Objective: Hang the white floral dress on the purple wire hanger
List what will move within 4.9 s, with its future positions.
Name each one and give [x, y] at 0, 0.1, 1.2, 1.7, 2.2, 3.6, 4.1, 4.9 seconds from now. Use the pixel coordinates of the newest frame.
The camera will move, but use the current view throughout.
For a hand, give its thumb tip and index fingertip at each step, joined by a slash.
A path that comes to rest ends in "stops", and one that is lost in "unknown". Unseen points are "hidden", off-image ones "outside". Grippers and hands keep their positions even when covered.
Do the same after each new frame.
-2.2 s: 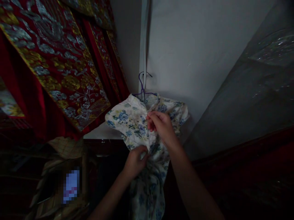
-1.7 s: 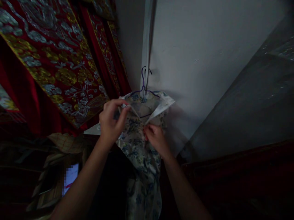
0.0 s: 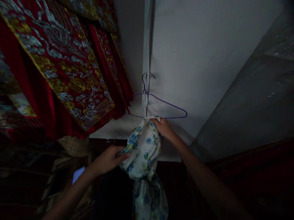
white floral dress: [146, 164] [147, 165] [149, 155] [153, 148] [149, 145] [146, 147] [139, 144] [142, 148]
purple wire hanger: [148, 99] [148, 99] [148, 98] [144, 95] [143, 94] [167, 105] [147, 98] [152, 99]
right hand: [153, 118]/[151, 122] [158, 118]/[160, 124] [178, 119]/[178, 103] [181, 101]/[181, 109] unknown

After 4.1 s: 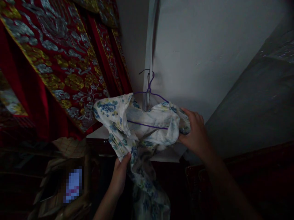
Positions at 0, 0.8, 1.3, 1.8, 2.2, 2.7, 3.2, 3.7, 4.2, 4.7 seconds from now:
white floral dress: [140, 147] [142, 150] [145, 154] [149, 152] [149, 153] [147, 154] [155, 148] [157, 155] [149, 158] [145, 184]
purple wire hanger: [149, 98] [155, 100] stops
left hand: [128, 152]/[130, 148] [142, 172]/[137, 163] [141, 170]/[134, 158] [152, 172]/[154, 177] [153, 174]/[156, 174] [150, 174]/[154, 173] [161, 176]/[166, 180] [157, 115]/[158, 116] [111, 137]/[112, 139] [132, 151]/[126, 148]
right hand: [174, 129]/[179, 111] [151, 163]/[148, 163] [157, 170]/[157, 179] [163, 149]/[163, 161] [152, 160]/[157, 169] [150, 170]/[154, 179] [162, 108]/[163, 116] [157, 122]/[157, 131] [145, 166]/[150, 179] [156, 158]/[150, 165]

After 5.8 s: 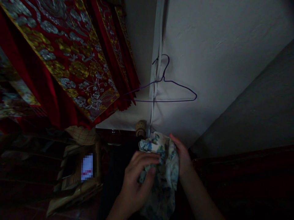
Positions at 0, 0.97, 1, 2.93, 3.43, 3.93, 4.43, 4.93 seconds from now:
white floral dress: [161, 171] [152, 153] [152, 154] hidden [161, 136] [178, 158] [145, 171] [155, 127]
purple wire hanger: [162, 86] [162, 86] [162, 86] hidden [165, 82] [149, 104] [135, 127] [161, 61]
left hand: [153, 167]/[159, 162] [121, 143]/[127, 141] [119, 141]/[126, 138] unknown
right hand: [166, 133]/[152, 137] [164, 112]/[160, 111] [166, 113]/[162, 114] unknown

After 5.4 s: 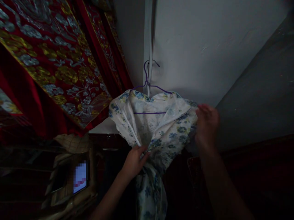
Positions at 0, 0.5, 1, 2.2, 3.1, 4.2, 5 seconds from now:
white floral dress: [152, 139] [151, 138] [150, 138] [152, 143] [151, 138] [158, 163] [147, 154]
purple wire hanger: [148, 89] [148, 89] [148, 89] [148, 89] [148, 89] [148, 89] [154, 91]
left hand: [148, 152]/[149, 153] [141, 156]/[128, 146] [145, 160]/[139, 153] [148, 138]/[147, 130] [111, 123]/[111, 124] [140, 151]/[138, 154] [113, 118]/[116, 116]

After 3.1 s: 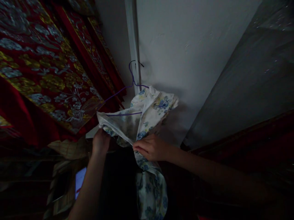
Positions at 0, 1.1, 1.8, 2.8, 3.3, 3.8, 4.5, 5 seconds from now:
white floral dress: [145, 136] [151, 158] [141, 151] [151, 139] [149, 137] [147, 136] [120, 180] [141, 144]
purple wire hanger: [134, 92] [134, 92] [139, 91] [137, 83] [136, 83] [136, 84] [111, 111] [152, 93]
left hand: [105, 126]/[105, 127] [135, 150]/[134, 153] [106, 121]/[109, 118] unknown
right hand: [135, 149]/[134, 149] [152, 120]/[145, 118] [154, 113]/[152, 116] [179, 93]/[178, 97] unknown

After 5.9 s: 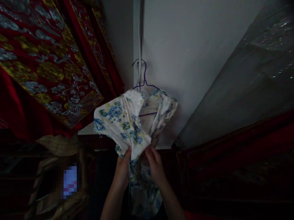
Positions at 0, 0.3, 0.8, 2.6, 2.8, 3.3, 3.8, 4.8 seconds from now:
white floral dress: [139, 139] [137, 141] [142, 141] [147, 172] [148, 165] [143, 157] [148, 153] [152, 141]
left hand: [130, 146]/[127, 141] [124, 151]/[119, 147] [145, 158]/[148, 160] [147, 138]/[150, 145] [143, 139]/[145, 127] [120, 132]/[122, 137] unknown
right hand: [146, 147]/[143, 149] [144, 150]/[144, 157] [145, 150]/[146, 159] [154, 141]/[141, 141] [146, 141]/[144, 140] [142, 105]/[141, 109] [163, 110]/[165, 112] unknown

